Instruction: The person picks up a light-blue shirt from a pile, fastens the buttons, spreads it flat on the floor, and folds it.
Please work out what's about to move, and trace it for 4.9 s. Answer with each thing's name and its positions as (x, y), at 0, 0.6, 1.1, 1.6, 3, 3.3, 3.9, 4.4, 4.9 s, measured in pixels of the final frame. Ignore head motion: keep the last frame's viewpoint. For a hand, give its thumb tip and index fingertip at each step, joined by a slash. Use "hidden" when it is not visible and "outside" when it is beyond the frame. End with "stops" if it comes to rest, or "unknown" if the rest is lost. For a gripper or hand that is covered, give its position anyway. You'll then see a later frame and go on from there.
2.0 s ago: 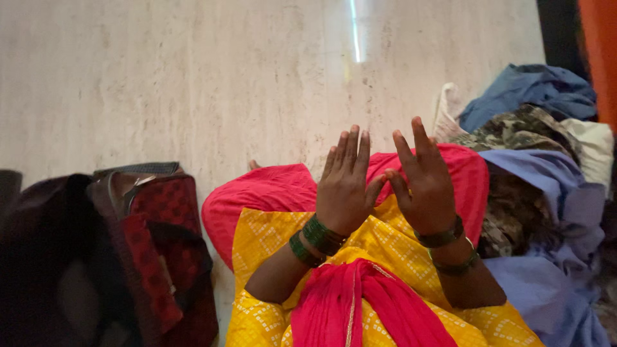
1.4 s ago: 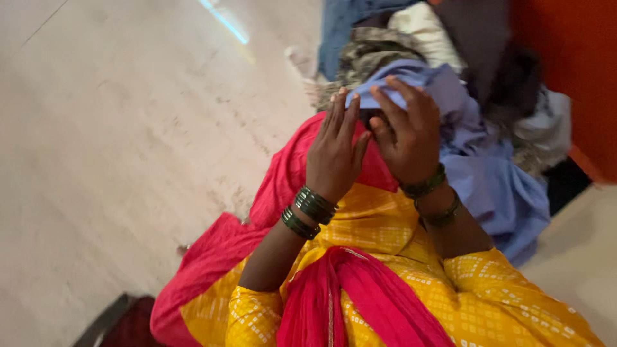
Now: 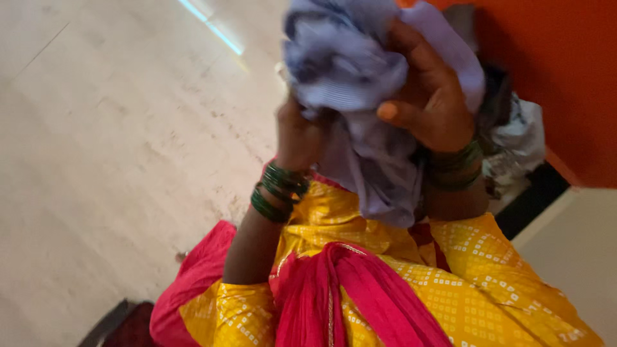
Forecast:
light-blue button-up shirt: (366, 96) (182, 131) (198, 142) (201, 162) (227, 170) (216, 172) (235, 177) (234, 172) (201, 172)
left hand: (331, 108)/(319, 78) (48, 144)/(51, 118) (95, 187)/(105, 183) (155, 191)/(146, 185) (218, 155)/(231, 150) (259, 156)/(260, 156) (213, 155)/(203, 154) (223, 182)/(196, 167) (211, 162)/(187, 139)
right hand: (387, 107)/(395, 32) (260, 89)/(252, 84) (288, 53)/(278, 44) (224, 154)/(225, 117) (284, 174)/(269, 185) (261, 167)/(260, 173) (258, 154)/(256, 151) (259, 137)/(250, 111) (233, 81)/(223, 88)

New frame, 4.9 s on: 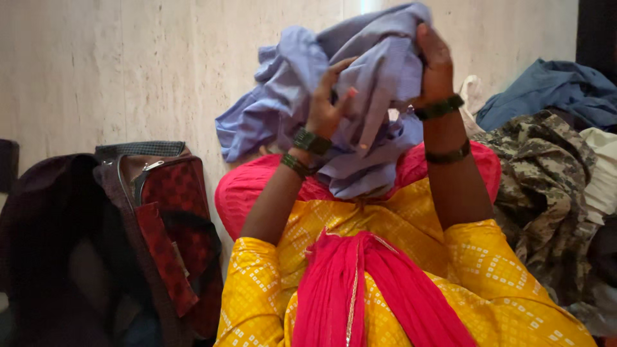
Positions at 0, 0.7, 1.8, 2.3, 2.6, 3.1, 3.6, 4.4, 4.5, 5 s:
light-blue button-up shirt: (352, 96) (352, 94) (347, 100) (375, 69) (374, 76) (346, 77) (355, 82) (339, 90) stops
left hand: (353, 94)/(345, 60) (290, 109)/(289, 93) (329, 100)/(328, 79) (283, 60)/(292, 53) (256, 61)/(269, 53) (313, 87)/(302, 62) (294, 35)/(296, 54) (277, 83)/(268, 69) (278, 81)/(269, 61) (305, 100)/(299, 99)
right hand: (422, 39)/(405, 39) (400, 20)/(402, 18) (405, 78)/(414, 84) unknown

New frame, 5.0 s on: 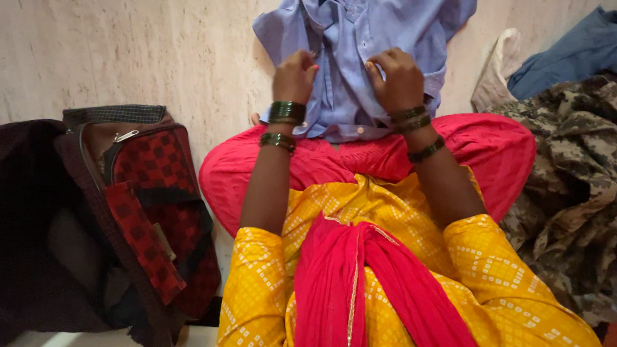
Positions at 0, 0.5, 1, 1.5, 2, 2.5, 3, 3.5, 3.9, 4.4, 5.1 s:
light-blue button-up shirt: (352, 58) (349, 50) (349, 50) (350, 50) (355, 47) (358, 44) (363, 40) (360, 51) (359, 49) (359, 50) (361, 54)
left hand: (316, 70)/(308, 69) (290, 64)/(287, 51) (301, 54)/(298, 51) (299, 33)/(300, 19) (322, 44)/(313, 29) (342, 47)/(336, 45) (349, 51)/(349, 51) (336, 80)/(336, 80) (337, 73)/(338, 72) (348, 74)/(349, 71) (353, 67)/(353, 68)
right hand: (366, 68)/(371, 66) (358, 64)/(364, 40) (372, 49)/(375, 45) (371, 50)/(375, 46) (374, 46)/(380, 49) (362, 48)/(367, 51) (358, 48)/(366, 47) (344, 81)/(348, 75) (359, 69)/(355, 71) (353, 78)/(356, 74) (366, 71)/(365, 73)

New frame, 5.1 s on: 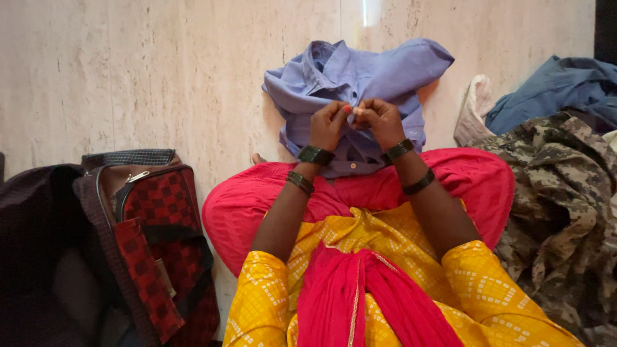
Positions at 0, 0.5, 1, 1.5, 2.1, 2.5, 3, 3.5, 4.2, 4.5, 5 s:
left hand: (347, 106)/(347, 107) (342, 93)/(347, 82) (346, 110)/(348, 101) (357, 122)/(360, 121) (342, 115)/(342, 113) (341, 111)/(336, 106) (365, 136)/(366, 130) (359, 129)/(359, 122) (352, 125)/(353, 118) (356, 126)/(357, 118) (355, 120)/(353, 117)
right hand: (359, 109)/(358, 111) (347, 102)/(358, 96) (374, 72)/(375, 58) (362, 113)/(354, 100) (361, 124)/(362, 112) (380, 103)/(393, 105) (370, 117)/(378, 118) (363, 125)/(375, 123) (370, 124)/(367, 122) (366, 126)/(365, 124) (363, 124)/(368, 118)

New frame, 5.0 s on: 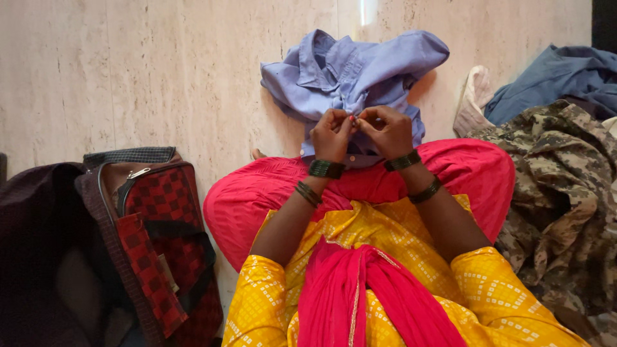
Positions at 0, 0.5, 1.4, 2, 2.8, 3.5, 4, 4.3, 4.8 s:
left hand: (351, 118)/(349, 116) (353, 116)/(352, 112) (352, 109)/(350, 88) (329, 88)/(334, 83) (341, 83)/(297, 51) (335, 88)/(295, 62) (355, 110)/(351, 99) (355, 106)/(343, 95) (357, 112)/(359, 108)
right hand: (359, 121)/(364, 116) (366, 114)/(366, 112) (386, 53)/(385, 56) (365, 111)/(371, 90) (360, 108)/(364, 87) (352, 122)/(353, 118) (363, 96)/(363, 94) (363, 106)/(356, 95) (373, 108)/(369, 83)

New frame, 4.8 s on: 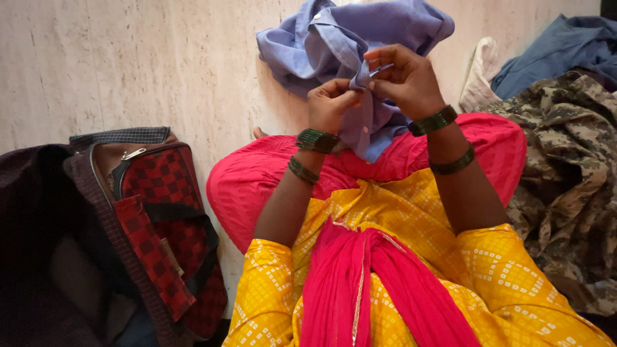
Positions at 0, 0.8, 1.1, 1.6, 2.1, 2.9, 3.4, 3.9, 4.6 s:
left hand: (356, 91)/(358, 87) (361, 88)/(364, 82) (348, 81)/(335, 72) (354, 82)/(355, 68) (359, 84)/(354, 63) (359, 88)/(359, 71) (354, 82)/(344, 70) (359, 84)/(354, 77) (359, 85)/(356, 80)
right hand: (374, 87)/(369, 59) (383, 77)/(380, 77) (375, 75)/(377, 74) (370, 70)/(377, 63) (369, 76)/(368, 73) (367, 87)/(372, 80) (367, 83)/(372, 79) (380, 36)/(378, 36) (348, 63)/(350, 62)

